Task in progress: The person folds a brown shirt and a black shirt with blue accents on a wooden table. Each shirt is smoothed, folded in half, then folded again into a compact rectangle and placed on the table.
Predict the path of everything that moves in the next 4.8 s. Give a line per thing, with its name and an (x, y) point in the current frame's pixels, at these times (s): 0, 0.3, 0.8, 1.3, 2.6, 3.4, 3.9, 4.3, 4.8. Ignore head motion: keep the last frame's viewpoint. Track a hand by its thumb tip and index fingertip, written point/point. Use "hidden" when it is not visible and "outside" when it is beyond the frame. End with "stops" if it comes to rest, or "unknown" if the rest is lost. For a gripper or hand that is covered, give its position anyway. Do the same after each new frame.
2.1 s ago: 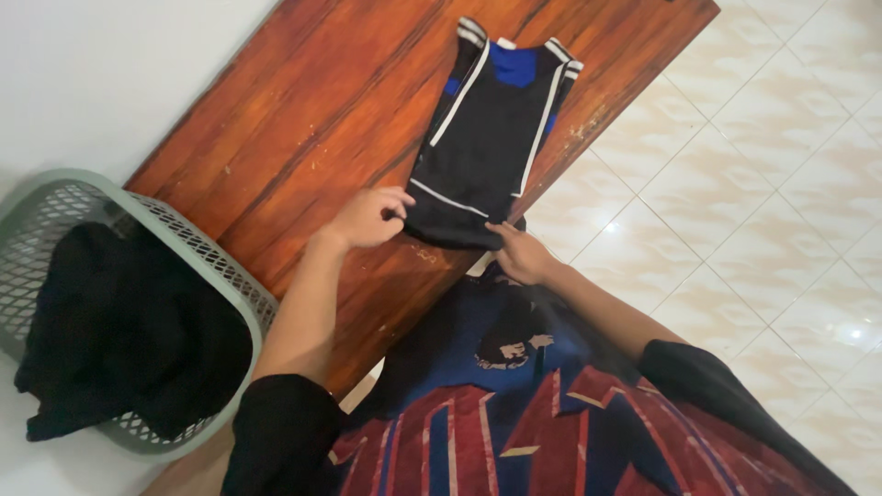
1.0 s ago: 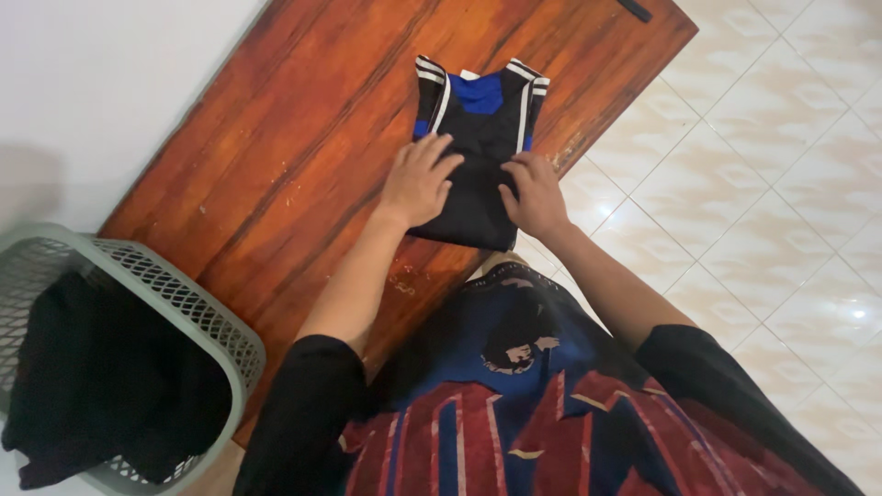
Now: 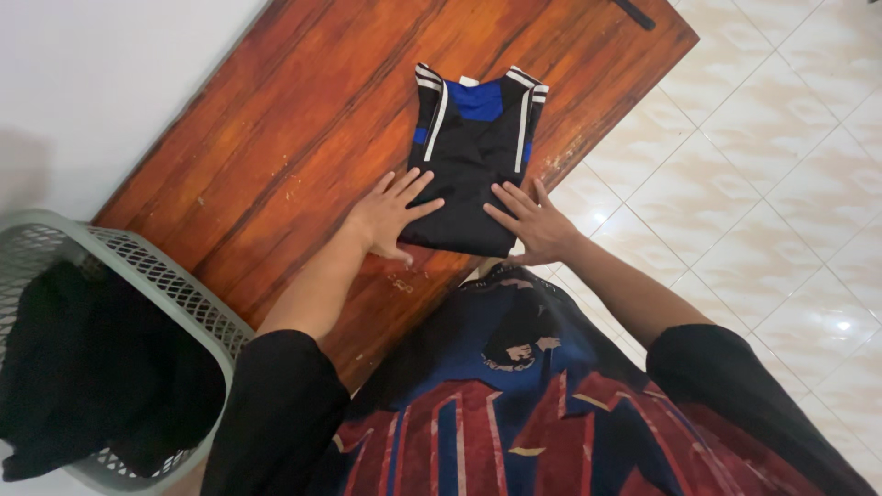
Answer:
black shirt with blue accents: (471, 165) (472, 175) (468, 162) (470, 153) (473, 169) (443, 189) (444, 189) (454, 188) (476, 178)
left hand: (408, 259)/(440, 202) (421, 232)/(433, 216) (427, 148)/(408, 126) (478, 174)/(471, 135) (449, 203)/(439, 173) (410, 191)/(388, 183) (399, 193)/(395, 196) (431, 206)/(402, 198) (454, 182)/(452, 168)
right hand: (511, 260)/(485, 207) (513, 239)/(499, 214) (504, 156)/(528, 127) (474, 179)/(484, 137) (501, 186)/(498, 161) (474, 216)/(470, 196) (495, 165)/(500, 149) (502, 174)/(516, 152) (514, 174)/(510, 153)

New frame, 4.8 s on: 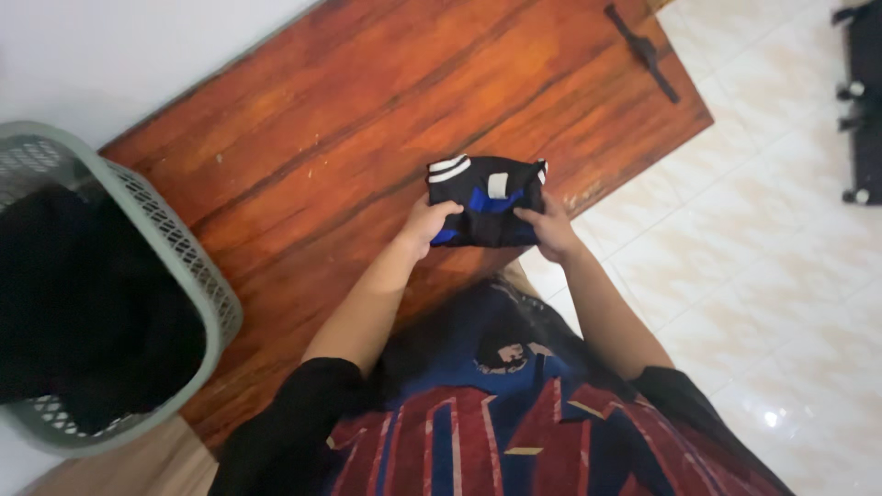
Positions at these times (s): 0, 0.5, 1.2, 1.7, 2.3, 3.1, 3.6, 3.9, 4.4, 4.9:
black shirt with blue accents: (487, 203) outside outside outside (259, 114) stops
black shirt with large white print: (96, 303) (96, 303) (96, 303) (96, 303) (96, 303) (96, 303) (96, 303) (96, 303) (97, 218) (117, 220)
black garment with small white logo: hidden hidden hidden hidden hidden (69, 263) (69, 263) (100, 262) (122, 286) (146, 280)
left hand: (459, 203)/(459, 190) (501, 63)/(483, 19) outside outside (446, 123)/(422, 94) (361, 223)/(340, 202) (164, 288)/(103, 290) (185, 288)/(149, 258) (253, 295)/(224, 269) (271, 299)/(228, 262)
right hand: (517, 209)/(516, 188) (580, 64)/(580, 32) outside outside (463, 103)/(468, 60) (389, 206)/(375, 165) (286, 245)/(257, 210) (232, 269)/(207, 250) (155, 221)/(101, 162) (163, 255)/(166, 240)

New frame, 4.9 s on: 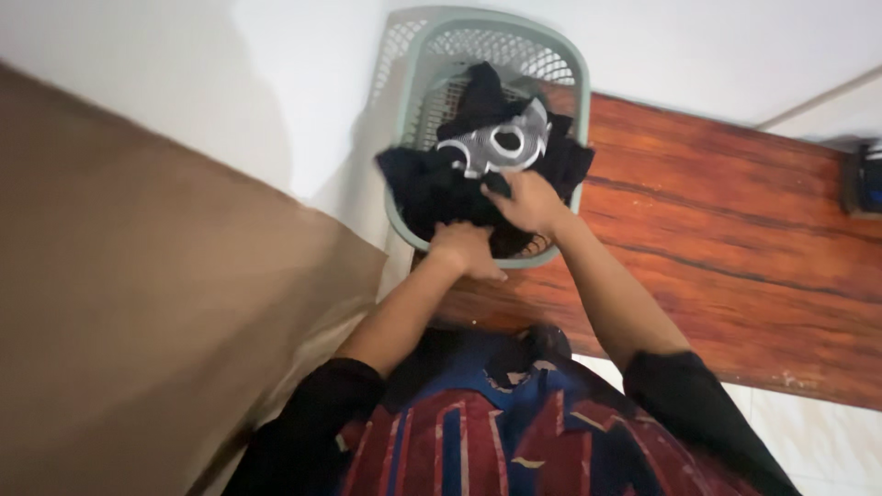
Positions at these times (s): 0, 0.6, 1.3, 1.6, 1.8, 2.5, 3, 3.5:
black shirt with large white print: (507, 154) (601, 282) (678, 273) (637, 253) (556, 259) (560, 246) (516, 213) (509, 223)
black garment with small white logo: (430, 193) (459, 162) (523, 130) (579, 103) (700, 165) (547, 154) (467, 108) (485, 116)
left hand: (501, 281)/(487, 230) (471, 198)/(452, 133) unknown
right hand: (488, 194)/(493, 186) (671, 286)/(657, 280) (776, 282)/(726, 240) (695, 233)/(640, 201) (590, 167)/(553, 149) (600, 160)/(561, 139) (517, 222)/(525, 194) unknown

